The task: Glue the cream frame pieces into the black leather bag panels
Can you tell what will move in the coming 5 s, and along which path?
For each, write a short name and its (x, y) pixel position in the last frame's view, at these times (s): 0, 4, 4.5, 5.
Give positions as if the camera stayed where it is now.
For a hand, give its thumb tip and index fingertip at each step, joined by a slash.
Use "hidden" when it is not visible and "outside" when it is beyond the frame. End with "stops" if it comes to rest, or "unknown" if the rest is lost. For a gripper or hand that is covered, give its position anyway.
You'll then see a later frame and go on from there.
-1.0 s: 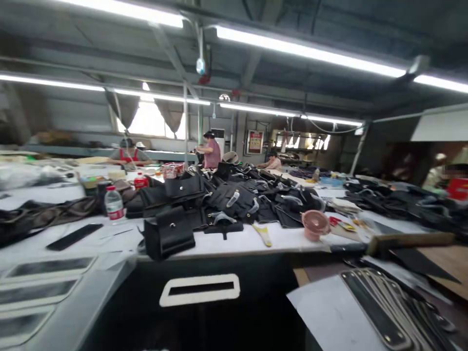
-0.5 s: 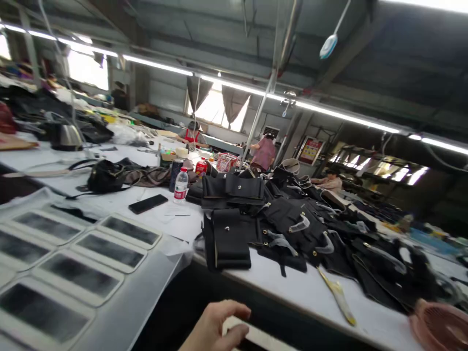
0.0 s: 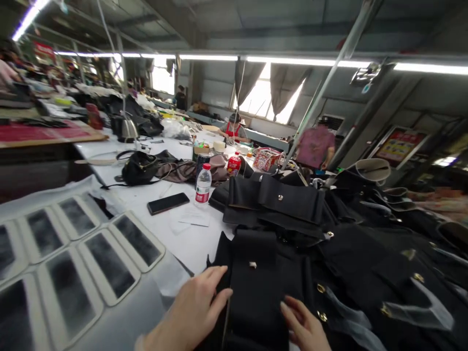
left hand: (229, 289)/(231, 270) outside unknown

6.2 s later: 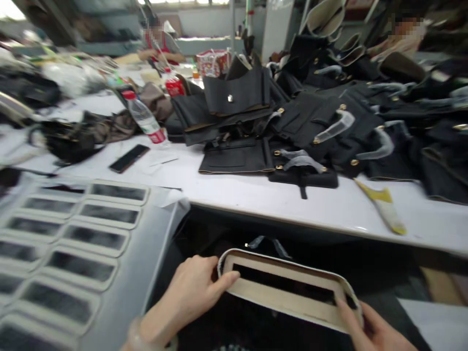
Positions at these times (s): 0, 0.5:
left hand: (233, 271)/(213, 287) (216, 267)/(211, 284)

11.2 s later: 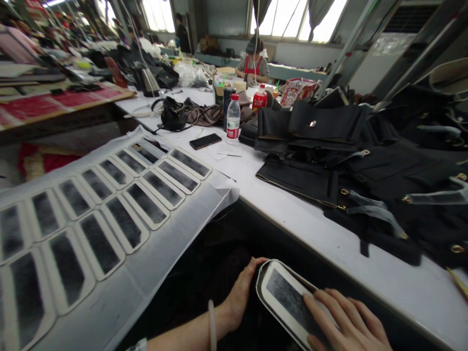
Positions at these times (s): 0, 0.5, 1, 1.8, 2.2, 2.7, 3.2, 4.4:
black leather bag panel: (257, 307) (259, 306) (262, 304) (268, 316) (269, 317) (268, 317) (280, 328) (280, 349)
cream-edged piece with dark center: hidden (291, 307) (291, 300) (297, 313) (294, 308) (292, 309) (311, 321) (340, 350)
left hand: (252, 259)/(272, 264) (252, 261)/(268, 263) (253, 261)/(269, 262) (279, 276)/(281, 265) (277, 279)/(280, 266) (277, 276)/(279, 262) (274, 277)/(280, 258) (275, 275)/(281, 250)

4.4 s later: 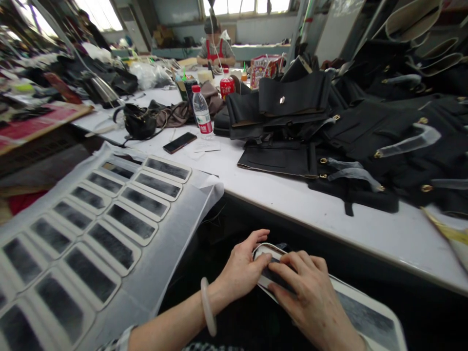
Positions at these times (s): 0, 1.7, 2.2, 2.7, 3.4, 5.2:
black leather bag panel: (282, 322) hidden hidden (262, 300) (256, 301) hidden
cream-edged piece with dark center: (333, 307) hidden (301, 283) (318, 296) (314, 298) (328, 304)

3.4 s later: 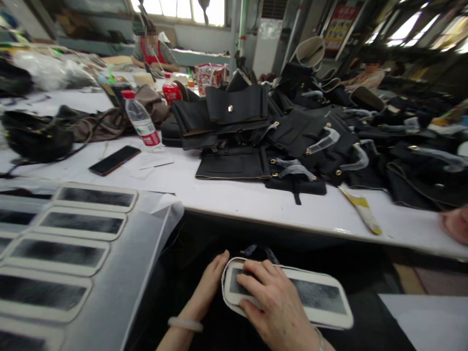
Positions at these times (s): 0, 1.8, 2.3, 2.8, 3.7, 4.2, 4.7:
black leather bag panel: (238, 322) hidden (294, 315) (290, 323) (291, 337) (295, 335) (345, 309)
cream-edged piece with dark center: (287, 294) (298, 294) (302, 296) (299, 295) (281, 297) (277, 295) (310, 294)
left hand: (228, 253)/(233, 259) (337, 318)/(333, 304) (343, 327)/(350, 312) (334, 318)/(350, 314) (346, 285)/(357, 291) (343, 284)/(348, 295) (340, 282)/(349, 296)

